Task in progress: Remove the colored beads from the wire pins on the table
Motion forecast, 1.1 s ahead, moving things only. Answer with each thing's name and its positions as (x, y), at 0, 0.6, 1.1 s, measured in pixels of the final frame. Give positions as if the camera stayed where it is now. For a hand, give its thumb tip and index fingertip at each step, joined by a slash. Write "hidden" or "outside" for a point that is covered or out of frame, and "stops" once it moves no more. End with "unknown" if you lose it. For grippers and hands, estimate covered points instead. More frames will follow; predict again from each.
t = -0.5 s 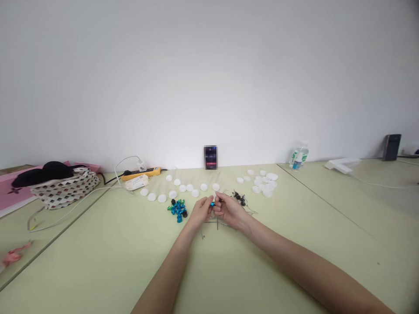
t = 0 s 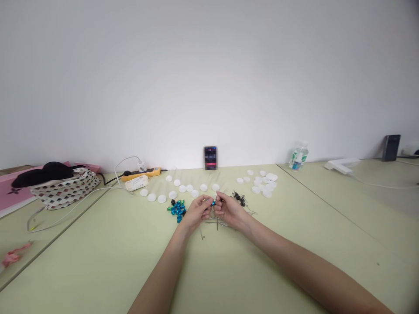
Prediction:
shiny blue bead: (213, 203) (204, 201) hidden
left hand: (214, 199)/(213, 202) (203, 195)/(202, 205) (199, 200)/(199, 202)
right hand: (216, 192)/(219, 200) (220, 186)/(218, 194) (254, 206)/(253, 200)

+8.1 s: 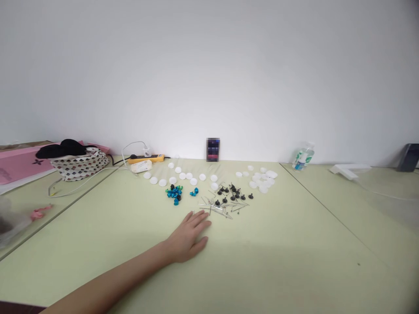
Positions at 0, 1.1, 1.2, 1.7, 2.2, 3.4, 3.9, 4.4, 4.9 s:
shiny blue bead: (176, 202) (177, 207) (176, 206) (177, 205) (179, 205) (179, 212) (185, 214) stops
thin silver metal pin: hidden (193, 214) (193, 214) (193, 214) (193, 205) (189, 203) (189, 202) (188, 208) (189, 208)
left hand: (204, 239)/(213, 225) (176, 208)/(179, 210) (177, 208)/(178, 210) (177, 208)/(182, 202) (180, 209)/(182, 203) (184, 215)/(178, 213) (190, 218)/(184, 215) stops

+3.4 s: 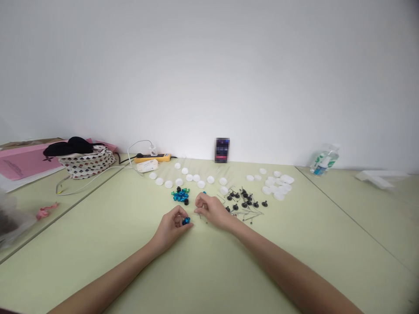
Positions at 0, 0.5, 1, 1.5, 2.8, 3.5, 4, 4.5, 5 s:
shiny blue bead: (187, 221) (194, 224) (193, 224) (193, 224) (194, 224) (194, 224) (203, 225) (217, 213) (221, 209)
left hand: (192, 223)/(185, 220) (198, 228)/(192, 223) (197, 228)/(191, 223) (198, 229)/(192, 222) (195, 221)/(193, 221) (194, 220)/(192, 222) (201, 221)/(200, 223) (217, 209)/(215, 212) (220, 206)/(219, 209)
right hand: (196, 211)/(198, 207) (198, 208)/(202, 209) (200, 208)/(205, 209) (200, 208)/(206, 210) (205, 211)/(198, 204) (251, 229)/(247, 224) (248, 229)/(245, 229) (246, 216)/(245, 220) (246, 214)/(244, 217)

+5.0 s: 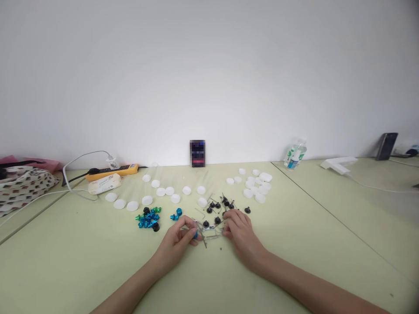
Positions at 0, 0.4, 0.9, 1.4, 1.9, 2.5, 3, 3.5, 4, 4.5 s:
shiny blue bead: (196, 235) (196, 236) (194, 239) (191, 244) (193, 243) (196, 237) (194, 236) (199, 248) (193, 238) (192, 236)
thin wire pin: hidden hidden (229, 230) (239, 243) (229, 270) (211, 246) (212, 238) (210, 246) (206, 241) (204, 241)
left hand: (196, 228)/(194, 232) (197, 229)/(195, 232) (196, 231)/(193, 233) (194, 236)/(190, 238) (193, 234)/(190, 236) (196, 231)/(195, 234) (193, 231)/(193, 234) (198, 245)/(199, 245) (192, 231)/(191, 234) (192, 230)/(191, 233)
right hand: (228, 228)/(226, 233) (232, 226)/(228, 231) (237, 228)/(231, 231) (253, 251)/(246, 246) (250, 274)/(240, 276) (223, 255)/(215, 254) (221, 248)/(215, 249) (218, 249)/(213, 252) (214, 245)/(205, 246) (214, 246)/(203, 246)

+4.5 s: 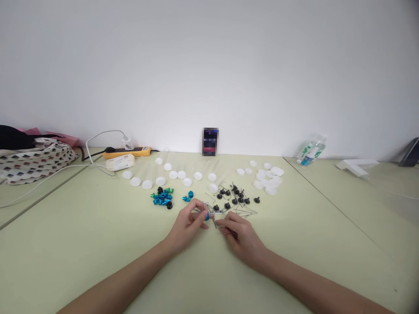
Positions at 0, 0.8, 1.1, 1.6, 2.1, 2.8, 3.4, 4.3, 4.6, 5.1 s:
shiny blue bead: (207, 216) (208, 217) (208, 218) (209, 220) (209, 220) (209, 219) (209, 221) (212, 224) (214, 228) (216, 228)
left hand: (208, 211)/(205, 213) (209, 211)/(207, 214) (209, 212)/(207, 214) (211, 213)/(209, 216) (211, 214)/(209, 216) (209, 212)/(207, 215) (210, 214)/(209, 217) (213, 220)/(215, 220) (216, 229)/(218, 225) (219, 235)/(220, 226)

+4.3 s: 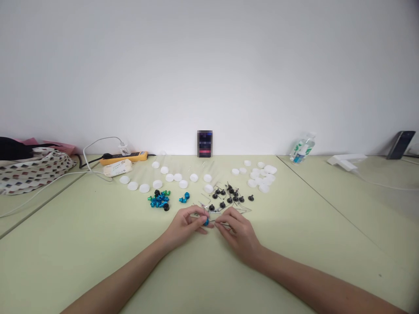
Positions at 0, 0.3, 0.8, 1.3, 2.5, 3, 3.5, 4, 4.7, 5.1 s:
shiny blue bead: (206, 222) (208, 226) (210, 226) (211, 227) (211, 231) (211, 230) (211, 229) (200, 215) stops
left hand: (206, 218)/(209, 218) (210, 226)/(212, 223) (213, 232)/(214, 224) (213, 233)/(212, 226) (214, 237)/(210, 226) (212, 237)/(209, 227) (215, 232)/(211, 225) (206, 212)/(206, 217) (208, 215)/(208, 218) (210, 217)/(210, 218)

